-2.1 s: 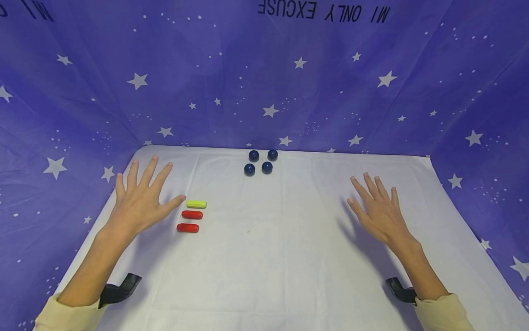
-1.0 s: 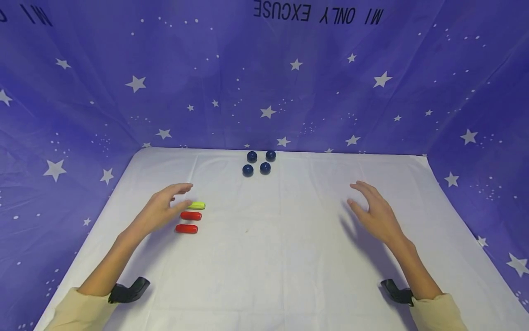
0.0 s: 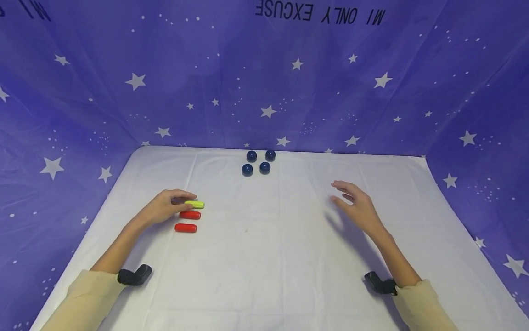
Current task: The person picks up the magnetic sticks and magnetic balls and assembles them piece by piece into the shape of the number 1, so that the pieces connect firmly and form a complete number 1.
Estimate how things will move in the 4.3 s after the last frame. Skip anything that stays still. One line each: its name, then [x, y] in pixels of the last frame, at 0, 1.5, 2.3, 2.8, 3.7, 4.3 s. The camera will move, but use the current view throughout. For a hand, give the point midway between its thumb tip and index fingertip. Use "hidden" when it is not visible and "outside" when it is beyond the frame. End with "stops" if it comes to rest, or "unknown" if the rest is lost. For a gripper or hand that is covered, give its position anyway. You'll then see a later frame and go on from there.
yellow magnetic stick: [195, 204] [195, 205] [195, 205] [195, 205] [198, 196] [213, 190]
left hand: [191, 204] [192, 206] [192, 206] [192, 206] [195, 198] [210, 191]
right hand: [332, 192] [274, 170] [266, 165] stops

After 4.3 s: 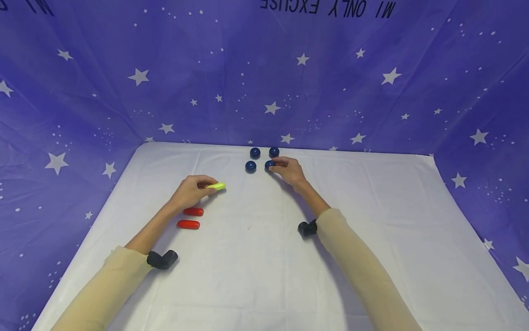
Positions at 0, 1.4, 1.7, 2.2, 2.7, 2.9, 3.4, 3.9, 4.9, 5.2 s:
yellow magnetic stick: [216, 187] [240, 184] [242, 183] [247, 181] [249, 179] [251, 179] [252, 178] [255, 178] [267, 179] [272, 180]
left hand: [213, 188] [238, 184] [241, 184] [245, 182] [249, 179] [250, 179] [252, 179] [254, 179] [254, 174] [250, 170]

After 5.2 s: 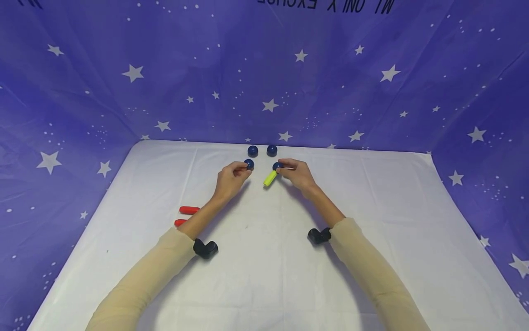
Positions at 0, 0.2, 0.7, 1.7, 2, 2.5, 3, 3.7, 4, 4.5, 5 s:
yellow magnetic stick: [270, 178] [274, 178] [283, 177] [296, 177] stops
dark blue magnetic ball: [278, 167] [281, 166] [287, 165] [298, 165] stops
dark blue magnetic ball: [249, 165] [249, 165] [249, 165] [249, 165] [248, 164] [249, 164] [258, 167] [287, 184] [294, 187] stops
left hand: [247, 169] [245, 166] [242, 163] [245, 164] [246, 164] [248, 163] [257, 165] [287, 184] [293, 188] stops
right hand: [277, 165] [280, 164] [287, 162] [298, 163] stops

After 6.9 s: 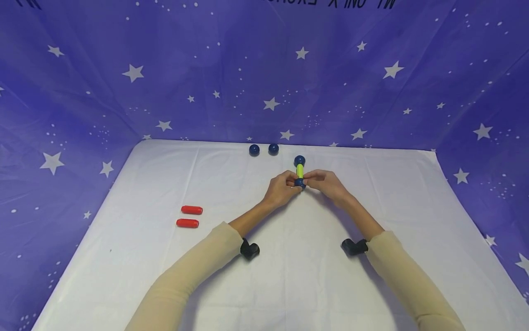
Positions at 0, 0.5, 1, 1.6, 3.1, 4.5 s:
red magnetic stick: [192, 210] [192, 210] [192, 210] [192, 210] [192, 208] [266, 195]
left hand: [299, 183] [298, 183] [274, 180] [216, 184] [191, 210] [264, 196]

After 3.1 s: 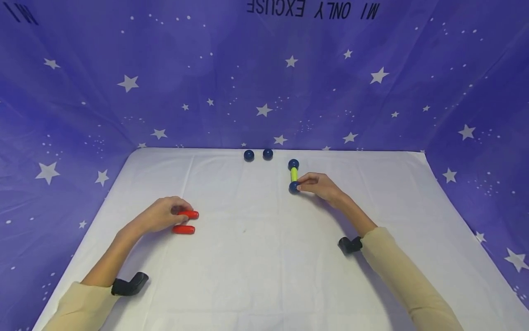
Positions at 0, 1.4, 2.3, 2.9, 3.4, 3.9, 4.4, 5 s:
red magnetic stick: [188, 214] [261, 199] [292, 201] stops
left hand: [187, 216] [259, 200] [291, 201] stops

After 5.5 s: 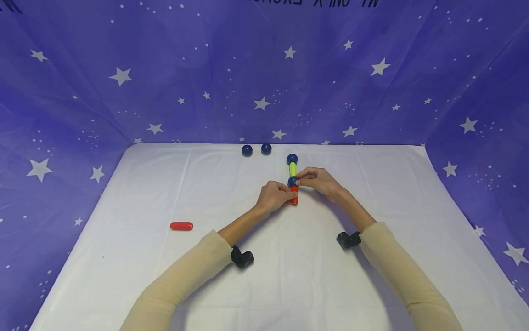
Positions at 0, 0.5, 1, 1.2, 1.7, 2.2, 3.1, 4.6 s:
dark blue magnetic ball: [247, 150] [247, 150] [247, 150] [247, 150] [247, 150] [247, 150] [254, 157] [290, 208]
left hand: [293, 196] [293, 196] [275, 177] [259, 162] [241, 149] [242, 147] [253, 157] [289, 209]

